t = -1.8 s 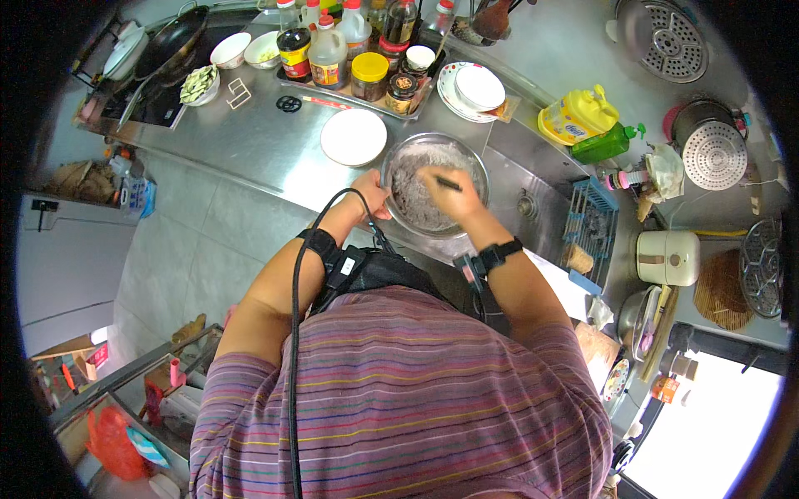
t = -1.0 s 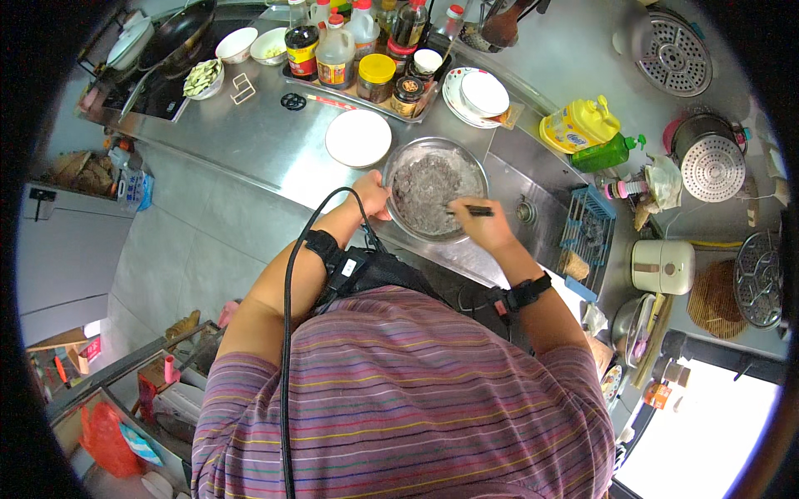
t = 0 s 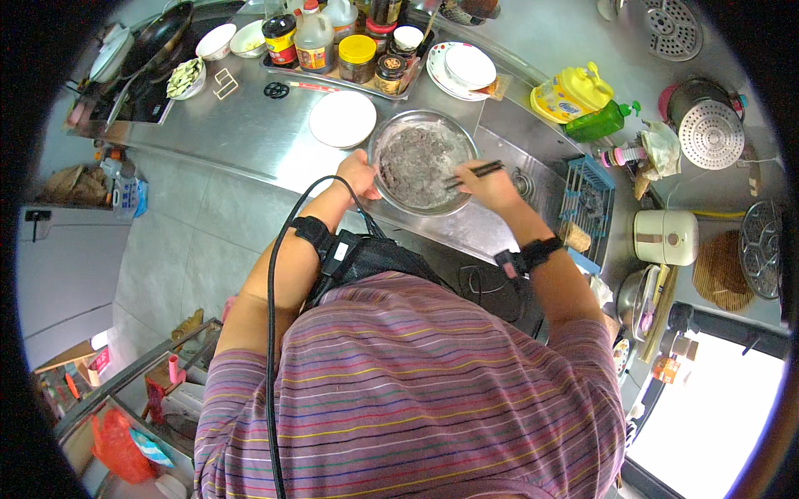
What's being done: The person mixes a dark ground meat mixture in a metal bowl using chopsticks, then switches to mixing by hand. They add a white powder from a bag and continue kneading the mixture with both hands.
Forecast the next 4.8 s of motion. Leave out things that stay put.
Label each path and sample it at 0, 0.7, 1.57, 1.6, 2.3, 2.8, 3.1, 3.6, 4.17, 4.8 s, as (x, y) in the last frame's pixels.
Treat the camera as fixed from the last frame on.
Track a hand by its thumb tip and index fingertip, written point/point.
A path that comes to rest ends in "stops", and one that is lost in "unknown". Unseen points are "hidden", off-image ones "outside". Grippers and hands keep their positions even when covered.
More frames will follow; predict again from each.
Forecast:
pair of black chopsticks: (473, 175) (453, 161) (443, 155) (440, 162) (481, 143) (462, 146) (483, 156) (480, 145) (478, 160) (466, 136)
right hand: (456, 167)/(455, 173) (434, 155)/(431, 156) (433, 148)/(431, 152) (426, 154)/(425, 157) (463, 138)/(461, 145) (446, 141)/(445, 143) (467, 150)/(461, 156) (461, 141)/(456, 146) (463, 148)/(458, 151) (451, 126)/(452, 133)

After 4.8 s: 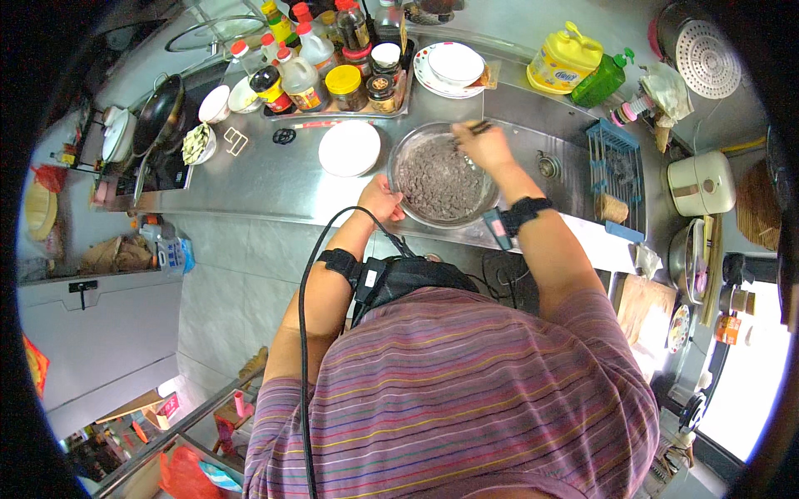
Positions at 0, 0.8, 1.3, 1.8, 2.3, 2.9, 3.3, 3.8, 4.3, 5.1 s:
pair of black chopsticks: (472, 133) (501, 120) (510, 181) (478, 150) (471, 154) (465, 187) (435, 131) (441, 135) (511, 133) (446, 161)
left hand: (402, 194)/(392, 189) (405, 194)/(396, 189) (408, 188)/(401, 188) (405, 189)/(399, 187) (400, 172)/(389, 159) (400, 177)/(388, 176) (405, 201)/(399, 193) (399, 191)/(394, 189) stops
right hand: (454, 128)/(458, 135) (490, 109)/(493, 118) (496, 174)/(499, 184) (464, 142)/(462, 149) (454, 146)/(454, 150) (446, 184)/(447, 191) (417, 129)/(420, 134) (420, 143)/(429, 149) (498, 123)/(500, 136) (432, 154)/(432, 164)

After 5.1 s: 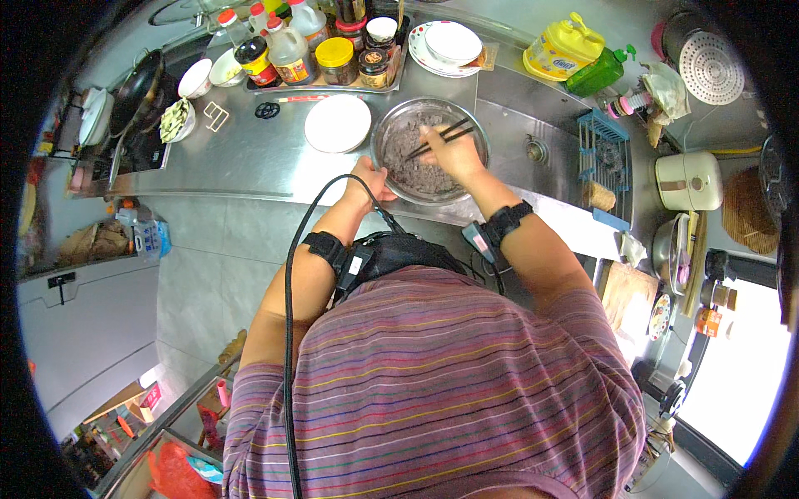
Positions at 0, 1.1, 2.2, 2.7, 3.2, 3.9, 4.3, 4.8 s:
pair of black chopsticks: (438, 140) (419, 187) (455, 135) (436, 82) (484, 157) (495, 157) (466, 143) (457, 144)
metal mixing bowl with dark mixture: (429, 151) (438, 153) (432, 156) (436, 166) (434, 149) (430, 146) (435, 154) (439, 157)
left hand: (385, 168)/(380, 165) (392, 170)/(393, 177) (386, 168)/(368, 164) (392, 186)/(383, 176) (407, 177)/(405, 187) (398, 179)/(393, 190) (410, 188)/(398, 194) (396, 174)/(384, 167)
right hand: (425, 132)/(423, 142) (406, 186)/(406, 188) (429, 136)/(436, 146) (419, 76)/(428, 83) (467, 150)/(469, 158) (479, 146)/(482, 160) (455, 134)/(454, 134) (440, 140)/(442, 147)

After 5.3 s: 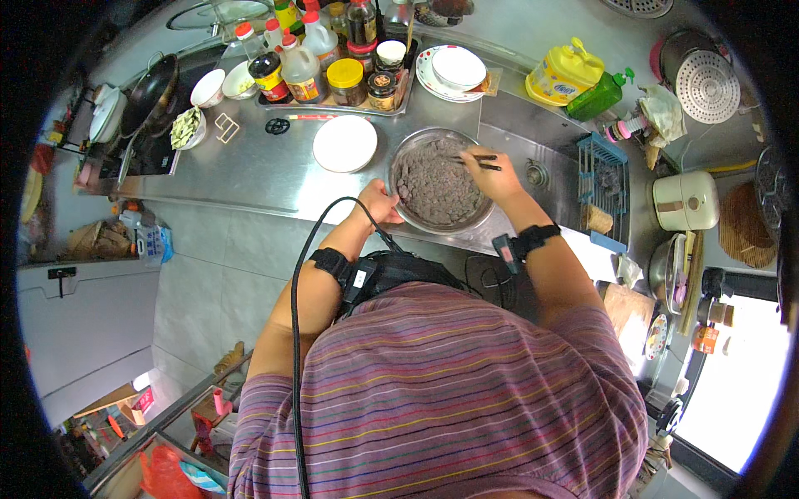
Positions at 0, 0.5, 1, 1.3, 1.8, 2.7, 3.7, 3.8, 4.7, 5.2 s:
pair of black chopsticks: (473, 161) (469, 167) (476, 198) (462, 190) (450, 172) (508, 182) (455, 183) (452, 167) (493, 196) (495, 211)
left hand: (400, 196)/(389, 193) (396, 193)/(386, 192) (395, 193)/(386, 191) (395, 193)/(385, 191) (392, 193)/(381, 189) (392, 190)/(382, 187) (390, 185)/(380, 183) (391, 184)/(380, 182) (339, 158)/(347, 177) (334, 154)/(339, 170)
right hand: (462, 157)/(466, 161) (457, 164)/(457, 162) (465, 191)/(463, 189) (449, 186)/(446, 188) (430, 167)/(428, 168) (495, 173)/(495, 186) (438, 182)/(443, 186) (440, 159)/(439, 166) (478, 195)/(480, 191) (480, 205)/(482, 199)

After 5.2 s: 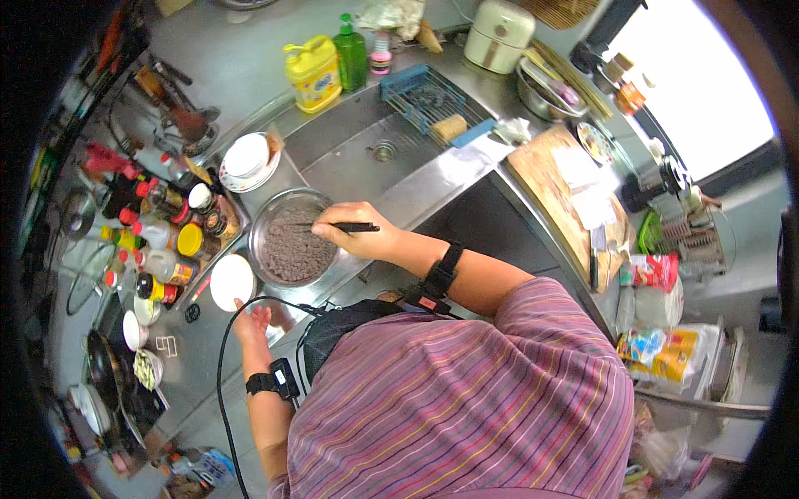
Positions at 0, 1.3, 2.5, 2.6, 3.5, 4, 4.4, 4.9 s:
pair of black chopsticks: (335, 226) (378, 199) hidden hidden hidden hidden hidden hidden
left hand: (235, 296)/(251, 301) (234, 313)/(242, 312) (255, 345)/(258, 346) (255, 347)/(258, 350) (249, 466)/(248, 470) (198, 495)/(202, 496) (140, 435)/(139, 436) (132, 413)/(129, 411)
right hand: (320, 234)/(319, 229) (370, 189)/(369, 195) (552, 189)/(564, 181) (550, 183)/(562, 176) (182, 390)/(181, 388) (161, 436)/(161, 436) (164, 449)/(164, 449) (192, 484)/(192, 481)

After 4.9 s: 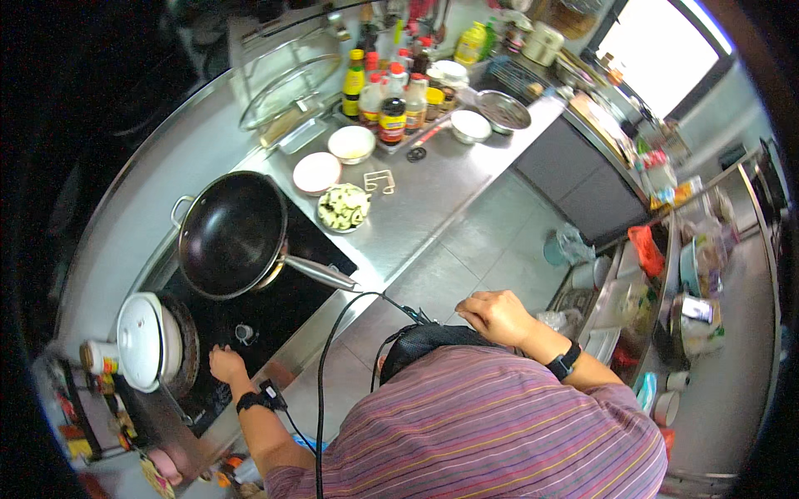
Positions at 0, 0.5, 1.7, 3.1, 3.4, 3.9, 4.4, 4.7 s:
left hand: (225, 347)/(217, 348) (202, 391)/(198, 407) (507, 116)/(492, 110) (522, 124)/(512, 120) (517, 129)/(511, 127) (513, 121)/(503, 122) (491, 114)/(477, 116) (509, 118)/(502, 119)
right hand: (466, 315)/(464, 311) (507, 269)/(506, 267) (589, 144)/(587, 146) (522, 121)/(519, 127) stops

